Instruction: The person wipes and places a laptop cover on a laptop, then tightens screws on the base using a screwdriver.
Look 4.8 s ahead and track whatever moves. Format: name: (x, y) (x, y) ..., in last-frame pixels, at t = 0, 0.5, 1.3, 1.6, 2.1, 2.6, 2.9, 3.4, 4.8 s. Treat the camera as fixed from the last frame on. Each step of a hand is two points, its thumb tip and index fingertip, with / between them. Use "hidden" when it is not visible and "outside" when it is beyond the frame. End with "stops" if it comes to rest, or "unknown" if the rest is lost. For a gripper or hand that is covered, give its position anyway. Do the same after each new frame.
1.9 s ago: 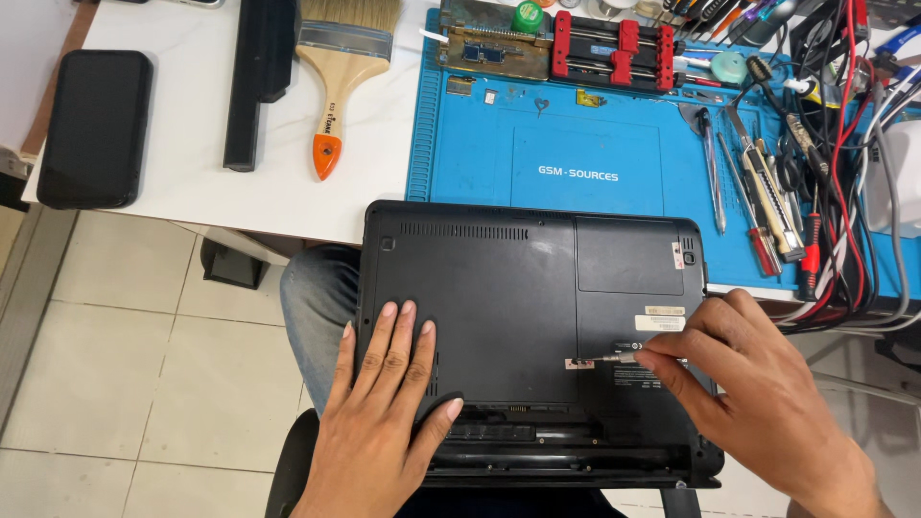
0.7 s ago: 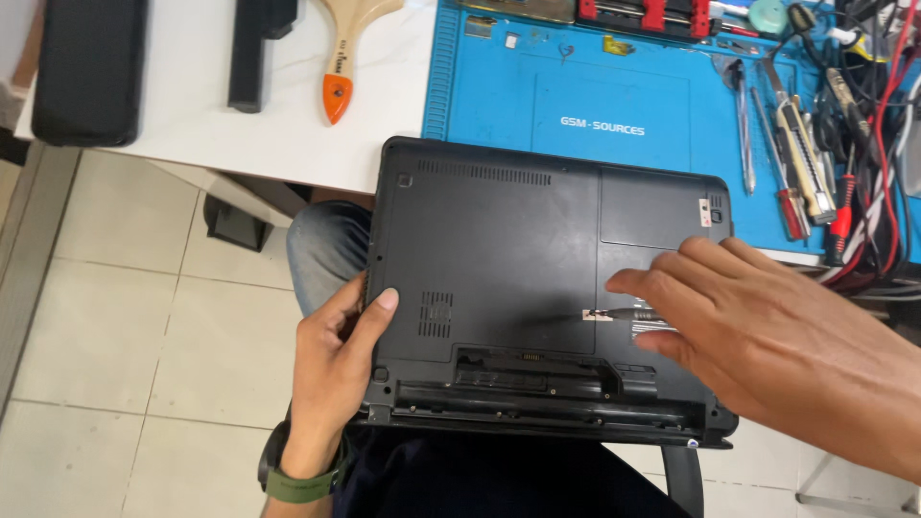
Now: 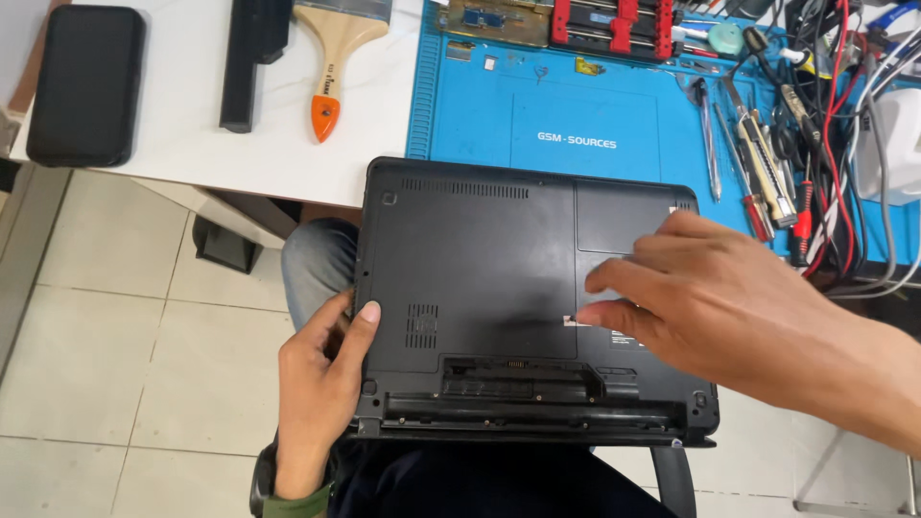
black laptop cover panel: (475, 273) (475, 273) (475, 273) (475, 273) (475, 273) (475, 273) (475, 273) (477, 274) (166, 305)
silver screwdriver with red cap: (581, 318) (594, 316) (628, 152) (558, 186) (519, 174) (517, 174) (515, 174) (568, 185) (686, 249)
left hand: (370, 311)/(367, 290) (551, 360)/(548, 329) (484, 187)/(461, 190) (473, 178)/(459, 185) (477, 174)/(464, 182) (474, 170)/(464, 180) (475, 172)/(465, 181) (480, 176)/(468, 186) (109, 184)/(154, 195)
right hand: (598, 316)/(608, 303) (600, 319)/(603, 297) (618, 150)/(592, 145) (554, 206)/(545, 168) (532, 189)/(501, 144) (536, 152)/(488, 121) (530, 160)/(481, 123) (525, 137)/(483, 124) (706, 242)/(710, 218)

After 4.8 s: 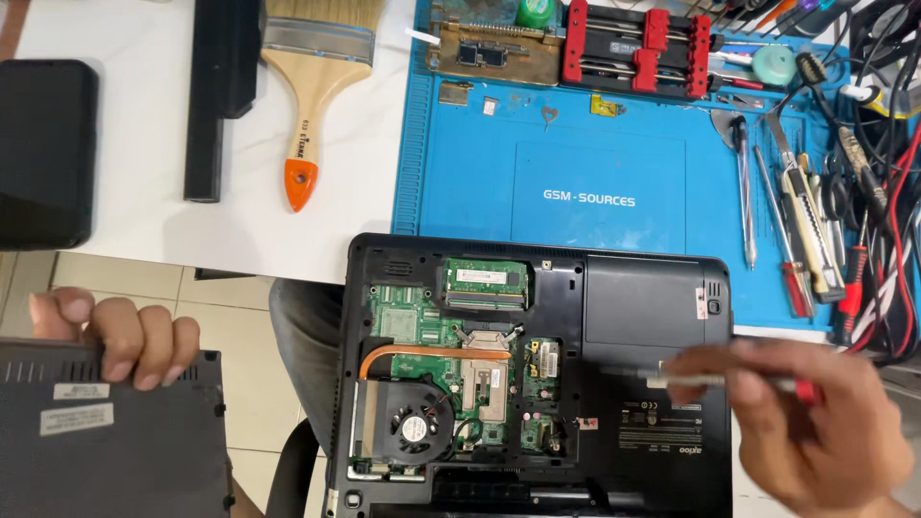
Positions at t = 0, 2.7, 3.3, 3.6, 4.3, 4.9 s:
black laptop cover panel: (112, 439) outside (52, 494) (79, 456) (93, 421) (106, 402)
silver screwdriver with red cap: (712, 380) (445, 510) (399, 351) (429, 359) (513, 209) (506, 215)
left hand: (36, 303)/(86, 319) (59, 345)/(105, 353) (68, 336)/(111, 342) (91, 330)/(132, 342) (119, 312)/(154, 327) (126, 306)/(162, 322)
right hand: (738, 380)/(745, 342) outside (460, 477)/(419, 382) (471, 414)/(433, 349) (524, 169)/(524, 155) (512, 176)/(520, 164)

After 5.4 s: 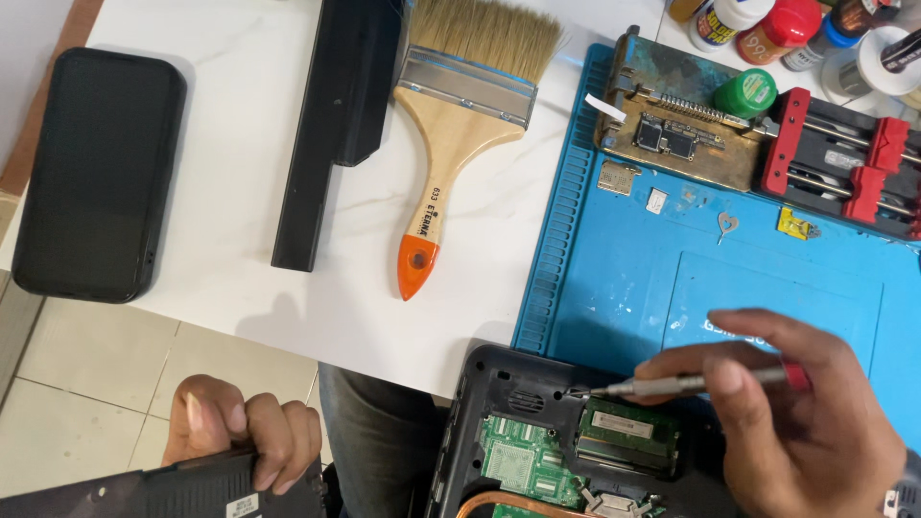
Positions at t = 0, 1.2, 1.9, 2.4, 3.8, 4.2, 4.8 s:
black laptop cover panel: (173, 496) outside outside outside outside outside outside
silver screwdriver with red cap: (684, 384) hidden hidden hidden outside outside (769, 515)
left hand: (200, 411)/(238, 434) outside outside outside (738, 467)/(700, 452) (712, 430)/(675, 405) (712, 443)/(680, 421)
right hand: (714, 359)/(724, 316) (564, 459)/(600, 411) (538, 445)/(630, 458) (642, 428)/(655, 455) outside outside/(821, 478) outside/(725, 433)

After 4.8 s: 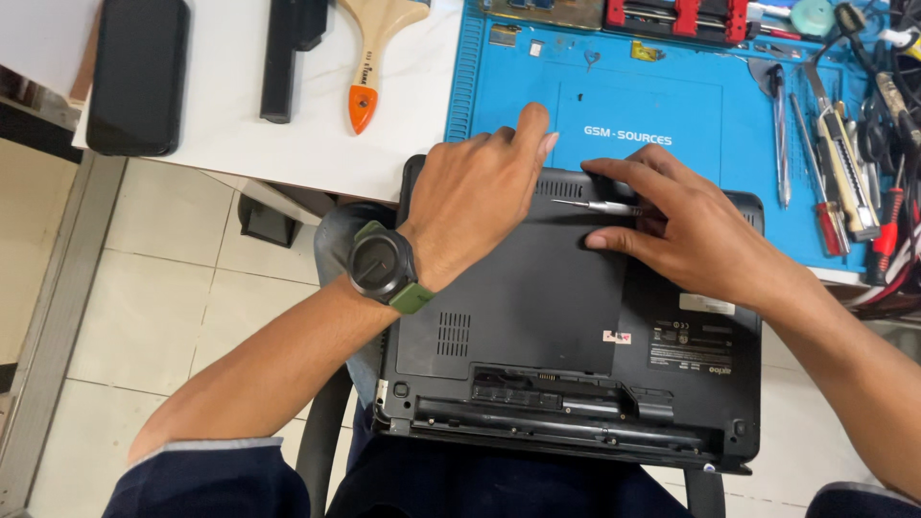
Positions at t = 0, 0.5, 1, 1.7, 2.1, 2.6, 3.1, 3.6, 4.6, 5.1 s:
silver screwdriver with red cap: (616, 209) (610, 213) (630, 239) (648, 262) (624, 238) (617, 235) (624, 229) (625, 237) (599, 234) (474, 288)
left hand: (553, 144)/(530, 133) (479, 193)/(461, 200) (498, 194)/(470, 204) (515, 202)/(478, 208) (509, 346)/(477, 351) (467, 382)/(450, 390) (367, 333)/(368, 350) (406, 357)/(397, 387) (424, 363)/(411, 396) (422, 364)/(420, 382)
right hand: (594, 241)/(583, 166) (591, 241)/(578, 174) (620, 261)/(614, 171) (632, 294)/(642, 178) (608, 274)/(612, 174) (601, 271)/(602, 175) (605, 268)/(603, 173) (606, 273)/(602, 175) (579, 267)/(579, 177) (441, 284)/(411, 241)

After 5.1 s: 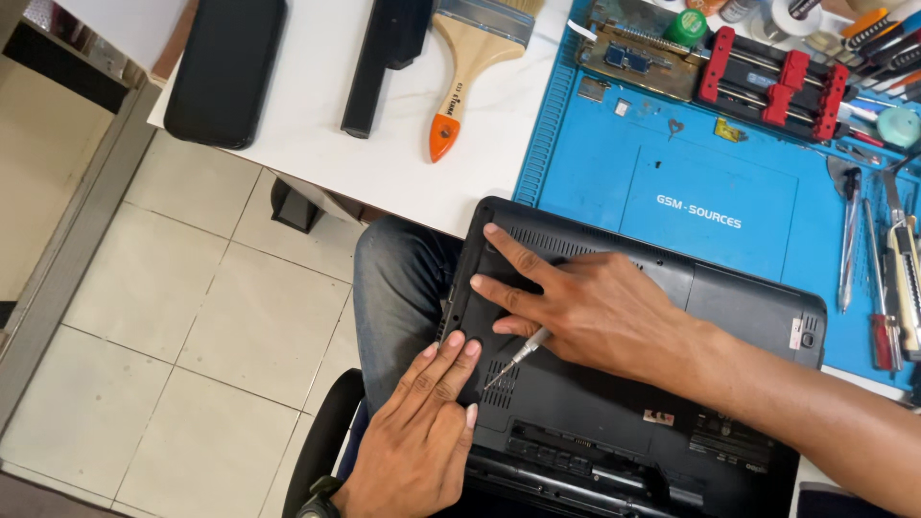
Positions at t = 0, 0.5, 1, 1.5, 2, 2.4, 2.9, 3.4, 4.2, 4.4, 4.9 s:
silver screwdriver with red cap: (532, 342) (517, 382) (534, 332) (634, 285) (684, 362) outside (657, 498) (820, 373) (795, 280) (776, 272) (779, 268)
left hand: (472, 413)/(462, 427) (462, 401)/(456, 422) (466, 396)/(455, 418) (481, 394)/(471, 405) (614, 361)/(589, 345) (610, 358)/(588, 346) (631, 331)/(615, 324) (671, 261)/(681, 258) (651, 274)/(667, 244) (652, 276)/(664, 257) (647, 275)/(654, 255)
right hand: (498, 331)/(476, 282) (501, 344)/(467, 319) (512, 299)/(488, 270) (619, 269)/(593, 239) (678, 340)/(669, 289) (635, 473)/(625, 426) (626, 474)/(618, 413) (804, 384)/(833, 377) (786, 279)/(875, 247) (775, 264)/(844, 223) (773, 259)/(848, 216)

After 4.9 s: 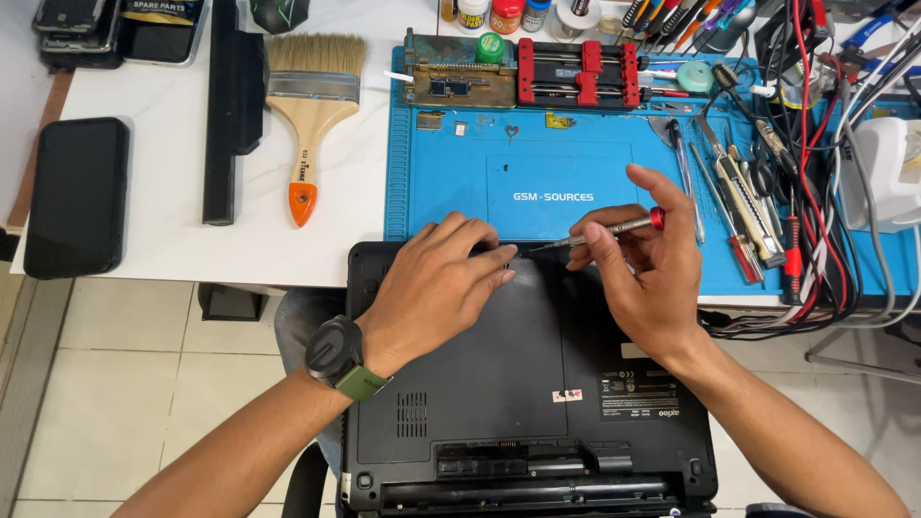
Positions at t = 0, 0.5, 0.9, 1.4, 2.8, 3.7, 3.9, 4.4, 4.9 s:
silver screwdriver with red cap: (597, 235) (590, 238) (591, 239) (574, 241) hidden hidden hidden (591, 268) (621, 386)
left hand: (508, 273)/(512, 253) (508, 270)/(527, 251) (513, 270)/(527, 250) (509, 273)/(518, 252) (498, 164)/(495, 161) (523, 388)/(541, 392) (560, 388)/(544, 395) (557, 401)/(563, 397) (548, 403)/(568, 399)
right hand: (591, 228)/(628, 176) (578, 237)/(612, 186) (586, 232)/(621, 185) (563, 237)/(578, 200) (511, 232)/(519, 211) (530, 246)/(482, 199) (530, 254)/(469, 200) (569, 275)/(542, 210) (609, 389)/(595, 344)

